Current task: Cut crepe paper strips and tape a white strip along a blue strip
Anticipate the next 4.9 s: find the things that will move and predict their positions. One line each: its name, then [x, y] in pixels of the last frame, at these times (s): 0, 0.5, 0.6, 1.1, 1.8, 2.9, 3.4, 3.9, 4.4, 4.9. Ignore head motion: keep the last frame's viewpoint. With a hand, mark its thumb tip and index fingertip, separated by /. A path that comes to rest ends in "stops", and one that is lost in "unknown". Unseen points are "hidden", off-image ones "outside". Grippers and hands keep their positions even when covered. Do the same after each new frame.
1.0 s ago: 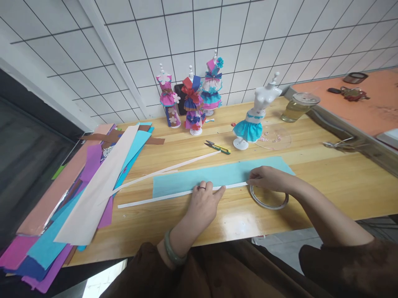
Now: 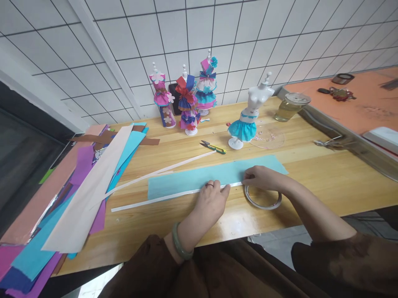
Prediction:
roll of white double-sided tape: [263, 195] [262, 195] [262, 195] [263, 193] [271, 195] [281, 186] stops
white tape backing strip: [177, 195] [177, 196] [178, 195] [178, 195] [179, 194] [183, 194] stops
left hand: [220, 196]/[229, 187] [230, 194]/[237, 185] [229, 194]/[237, 185] [228, 194]/[238, 185] [229, 194]/[237, 184] [231, 193]/[241, 182] stops
right hand: [245, 183]/[247, 185] [244, 182]/[248, 186] [244, 182]/[248, 185] [246, 181]/[249, 186] [250, 185]/[245, 182] [261, 176]/[265, 179] stops

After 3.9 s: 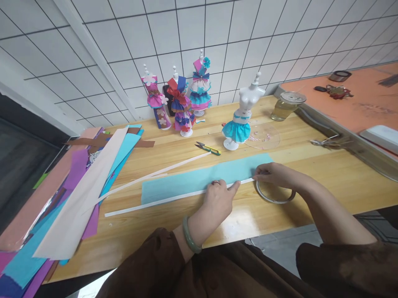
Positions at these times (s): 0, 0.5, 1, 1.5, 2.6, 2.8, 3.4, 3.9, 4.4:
roll of white double-sided tape: [275, 188] [275, 189] [274, 188] [274, 188] [287, 186] [289, 182] [297, 181] stops
white tape backing strip: [179, 197] [180, 197] [180, 197] [180, 197] [185, 196] stops
left hand: [227, 197]/[238, 182] [227, 196]/[237, 183] [226, 196]/[237, 183] [226, 195]/[236, 182] [244, 190]/[251, 180] [244, 191]/[252, 179] [257, 194]/[255, 178] [257, 194]/[254, 179] [258, 194]/[251, 181]
right hand: [254, 178]/[258, 181] [255, 179]/[259, 182] [253, 178]/[258, 182] [254, 178]/[259, 182] [268, 173]/[268, 173] [271, 172]/[274, 173] [276, 173]/[283, 173] stops

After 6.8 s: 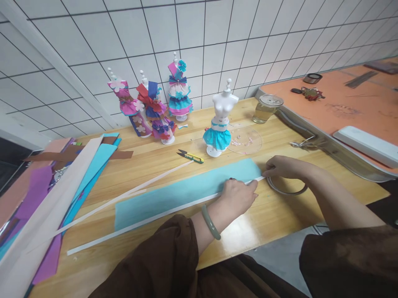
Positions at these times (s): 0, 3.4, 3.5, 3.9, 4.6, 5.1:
white tape backing strip: [173, 210] [156, 235] [156, 235] [161, 233] [170, 225] [170, 225]
right hand: [264, 175]/[272, 177] [97, 262]/[90, 257] [90, 258]/[88, 253] [93, 252]/[90, 250] [116, 247]/[120, 242] [115, 246]/[120, 234]

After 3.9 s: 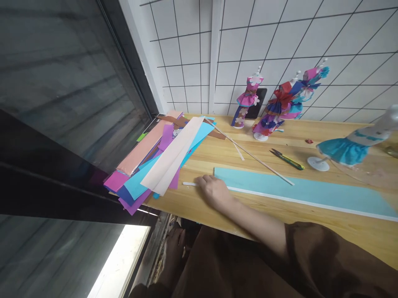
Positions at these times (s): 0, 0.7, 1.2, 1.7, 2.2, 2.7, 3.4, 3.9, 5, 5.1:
white tape backing strip: [276, 198] [279, 198] [281, 198] [282, 197] [282, 196] [281, 195] [282, 196] [283, 195] [322, 207] [334, 212]
left hand: [184, 230]/[186, 236] [208, 201]/[212, 193] [218, 187]/[216, 189] [215, 186]/[215, 189] [214, 186]/[215, 190] [214, 186]/[214, 190] [214, 185]/[213, 188] [213, 186]/[213, 188] [213, 184]/[210, 182] [212, 184]/[209, 181]
right hand: [205, 186]/[200, 184] [227, 191]/[224, 190] [223, 190]/[221, 185] [225, 189]/[221, 186] [223, 188]/[220, 184] [223, 189]/[219, 185] [222, 187]/[219, 185] [226, 186]/[223, 185] [392, 233]/[390, 224] outside

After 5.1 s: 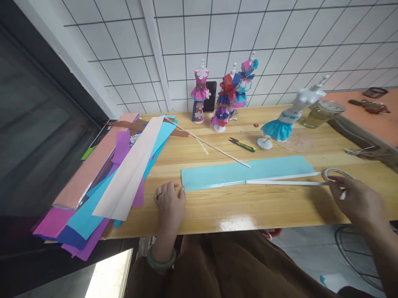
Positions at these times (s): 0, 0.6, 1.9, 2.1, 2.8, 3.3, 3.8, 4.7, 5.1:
white tape backing strip: [280, 183] [272, 195] stops
left hand: [181, 189]/[178, 187] [181, 189]/[178, 187] [179, 190]/[178, 188] [172, 189]/[175, 186] [179, 191]/[183, 184] [176, 190]/[180, 181] [174, 195]/[183, 182] [182, 191]/[184, 177] [178, 192]/[182, 177]
right hand: [331, 186]/[329, 180] [337, 182]/[343, 167] [195, 202]/[187, 193] [194, 203]/[187, 193] [196, 202]/[185, 193] [199, 201]/[186, 191] [196, 204]/[188, 197] [197, 204]/[186, 192] [199, 202]/[189, 188]

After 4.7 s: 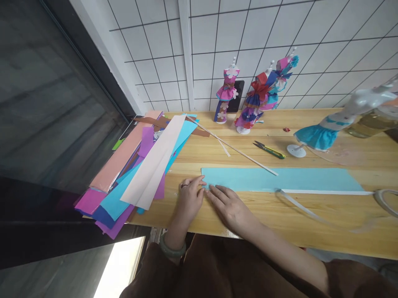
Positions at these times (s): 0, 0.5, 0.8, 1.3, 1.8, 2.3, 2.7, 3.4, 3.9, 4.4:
long narrow off-white crepe paper strip: [234, 149] [234, 149] [234, 149] [234, 149] [234, 149] [234, 149] [234, 149] [234, 149] [234, 149] [226, 144]
left hand: [202, 190]/[206, 176] [198, 191]/[203, 176] [195, 192]/[202, 177] [201, 189]/[204, 178] [203, 186]/[199, 176] [203, 186]/[199, 176] [202, 186]/[199, 176] [201, 186]/[199, 176] [196, 189]/[197, 175] [191, 189]/[195, 177]
right hand: [218, 205]/[207, 191] [219, 203]/[211, 187] [218, 203]/[211, 191] [218, 203]/[209, 190] [217, 203]/[209, 191] [225, 198]/[218, 184] [235, 181]/[231, 176] [212, 188]/[207, 185] [212, 188]/[207, 186] [252, 158]/[253, 160]

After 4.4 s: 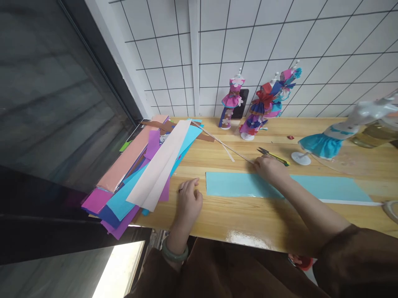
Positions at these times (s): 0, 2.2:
long narrow off-white crepe paper strip: [230, 149] [273, 235]
left hand: [195, 192]/[200, 180] [210, 182]/[218, 184]

